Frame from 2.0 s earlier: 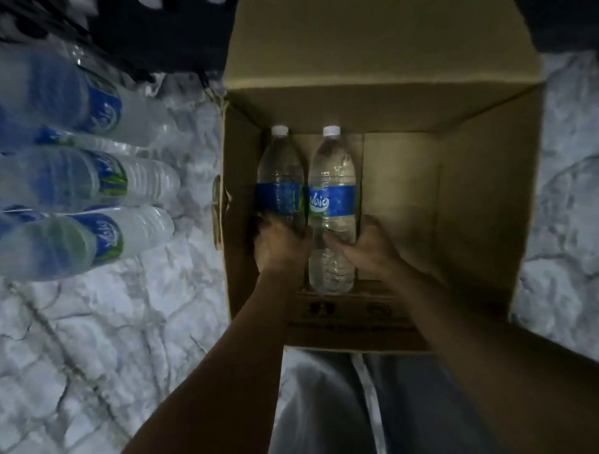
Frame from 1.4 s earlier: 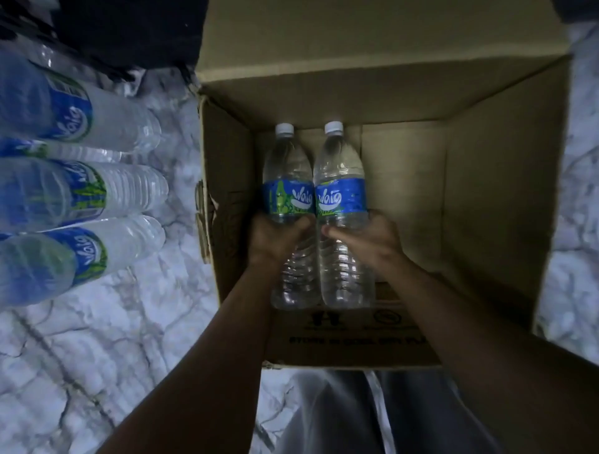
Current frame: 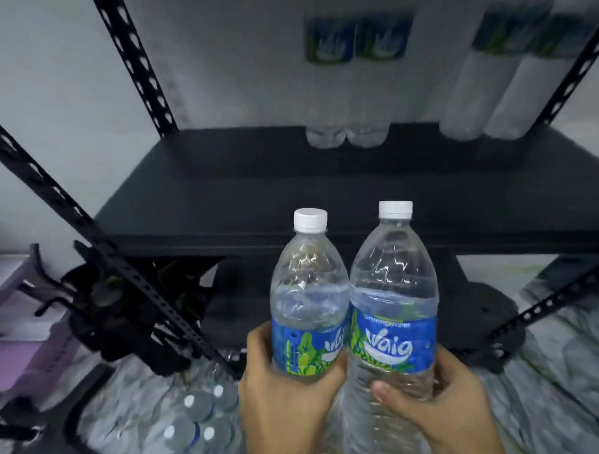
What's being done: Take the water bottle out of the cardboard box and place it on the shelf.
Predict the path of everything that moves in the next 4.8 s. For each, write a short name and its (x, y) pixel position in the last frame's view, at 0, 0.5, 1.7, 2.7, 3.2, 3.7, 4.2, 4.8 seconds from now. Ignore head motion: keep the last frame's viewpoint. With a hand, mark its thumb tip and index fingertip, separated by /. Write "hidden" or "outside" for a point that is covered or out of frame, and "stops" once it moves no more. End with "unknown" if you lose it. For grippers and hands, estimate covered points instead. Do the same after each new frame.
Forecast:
clear water bottle with blue label: (310, 342) (334, 141) (349, 75) (344, 87) stops
clear water bottle with blue label: (391, 339) (474, 104) (429, 61) (427, 69) (427, 69) (423, 72) stops
left hand: (352, 372)/(290, 332) (372, 193)/(307, 167) (374, 116)/(324, 91) (366, 181)/(320, 146) (369, 183)/(314, 142) (357, 182)/(312, 149) (359, 183)/(312, 147) (364, 180)/(314, 145)
right hand: (371, 408)/(388, 353) (395, 223)/(420, 171) (387, 143)/(411, 103) (386, 183)/(412, 141) (385, 182)/(410, 140) (378, 187)/(412, 142) (385, 181)/(414, 142) (384, 184)/(416, 144)

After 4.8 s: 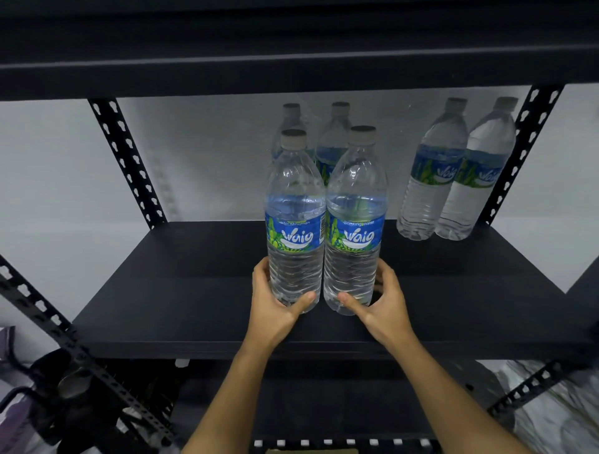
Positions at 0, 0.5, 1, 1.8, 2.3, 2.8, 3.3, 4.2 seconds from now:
clear water bottle with blue label: (296, 226) (271, 226) (144, 218) (169, 173) (161, 177) (151, 183) (151, 183) hidden
clear water bottle with blue label: (355, 226) (329, 227) (189, 214) (197, 172) (198, 180) (198, 180) (198, 180) hidden
left hand: (318, 294)/(278, 257) (295, 290)/(262, 258) (180, 276)/(150, 259) (193, 218)/(173, 204) (192, 237)/(175, 224) (180, 325)/(180, 311) outside outside
right hand: (337, 296)/(365, 257) (318, 295)/(343, 264) (199, 276)/(227, 250) (203, 220)/(224, 207) (214, 243)/(230, 231) (208, 323)/(223, 303) outside outside

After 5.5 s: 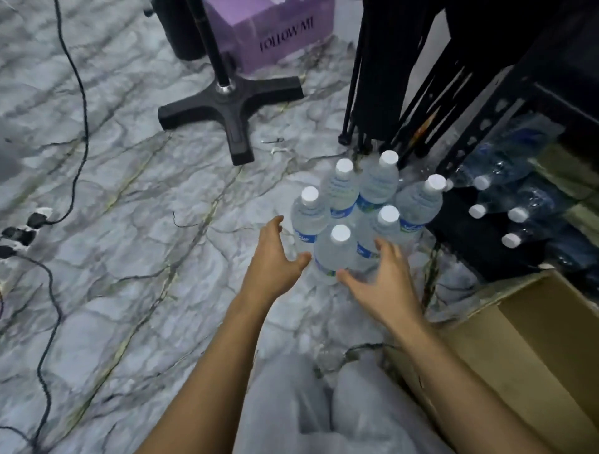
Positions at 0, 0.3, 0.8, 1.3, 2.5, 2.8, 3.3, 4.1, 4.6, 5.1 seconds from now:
clear water bottle with blue label: (310, 222) (310, 222) (311, 217) (305, 205) hidden hidden hidden outside outside outside
clear water bottle with blue label: (335, 253) (335, 253) (334, 250) (342, 240) hidden hidden hidden outside outside outside
left hand: (310, 253)/(278, 215) (318, 233)/(292, 194) (319, 236)/(308, 195) (317, 222)/(301, 183) unknown
right hand: (339, 269)/(375, 236) (315, 267)/(349, 230) (314, 258)/(349, 228) (320, 247)/(355, 210) unknown

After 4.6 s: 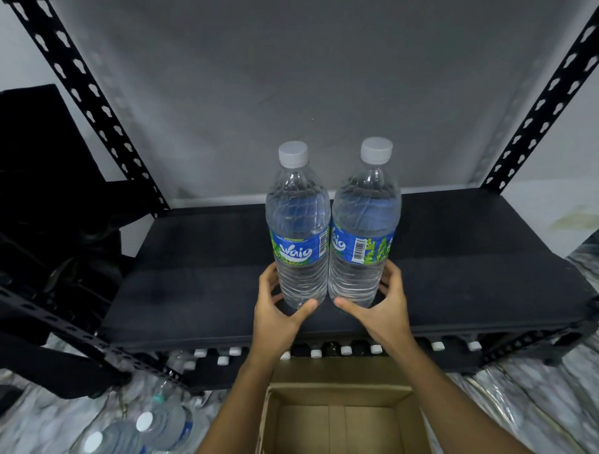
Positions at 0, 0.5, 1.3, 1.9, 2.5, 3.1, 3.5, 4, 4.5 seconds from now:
clear water bottle with blue label: (299, 232) (302, 231) (300, 231) (300, 231) (325, 226) (448, 179) (453, 152) (456, 142) (450, 147)
clear water bottle with blue label: (364, 229) (366, 230) (366, 231) (364, 230) (392, 225) (507, 181) (505, 150) (504, 141) (497, 145)
left hand: (317, 302)/(282, 262) (320, 301)/(284, 267) (317, 299)/(284, 264) (316, 298)/(282, 263) (335, 295)/(303, 259) (434, 249)/(407, 217) (441, 215)/(412, 192) (444, 202)/(418, 182) (415, 258)/(402, 252)
right hand: (334, 302)/(372, 258) (343, 303)/(372, 259) (333, 307)/(372, 257) (341, 302)/(369, 258) (364, 298)/(386, 261) (457, 253)/(478, 228) (463, 220)/(476, 197) (462, 201)/(473, 185) (453, 264)/(459, 260)

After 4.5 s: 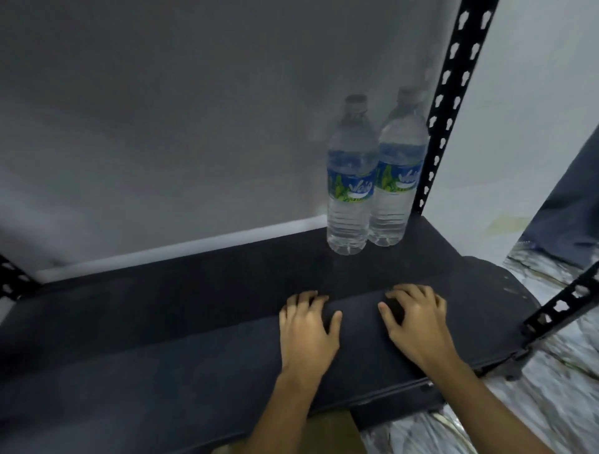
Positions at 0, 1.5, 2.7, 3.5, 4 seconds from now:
clear water bottle with blue label: hidden outside outside (16, 445) (142, 333)
clear water bottle with blue label: hidden outside outside (138, 438) (224, 319)
left hand: (337, 310)/(327, 300) outside outside (40, 442)/(0, 356) (165, 315)/(128, 287)
right hand: (384, 307)/(390, 300) outside outside (67, 453)/(142, 330) (190, 310)/(219, 260)

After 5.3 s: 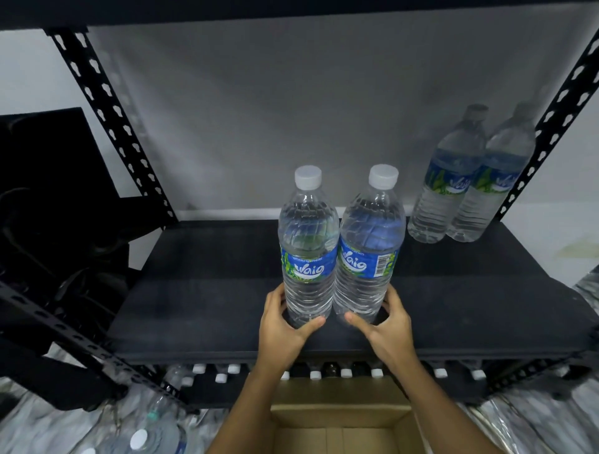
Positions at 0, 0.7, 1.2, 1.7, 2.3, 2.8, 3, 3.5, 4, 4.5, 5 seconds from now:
clear water bottle with blue label: (308, 251) (308, 250) (308, 249) (307, 250) (308, 248) (309, 247) (310, 247) (310, 248) (308, 236) (304, 187) (304, 175)
clear water bottle with blue label: (370, 249) (369, 248) (370, 246) (370, 248) (371, 247) (372, 247) (373, 247) (371, 247) (367, 236) (349, 186) (347, 173)
left hand: (324, 321)/(293, 284) (323, 321)/(292, 284) (323, 321)/(294, 283) (322, 320)/(294, 283) (322, 321)/(294, 284) (320, 319)/(295, 283) (321, 318)/(296, 284) (324, 315)/(292, 279) (320, 295)/(292, 265) (317, 240)/(300, 223) (317, 231)/(299, 215)
right hand: (345, 318)/(374, 281) (342, 316)/(375, 277) (336, 312)/(373, 277) (349, 323)/(376, 282) (342, 321)/(375, 278) (342, 320)/(373, 281) (343, 320)/(373, 280) (345, 320)/(377, 279) (340, 301)/(366, 269) (331, 242)/(346, 223) (332, 233)/(343, 216)

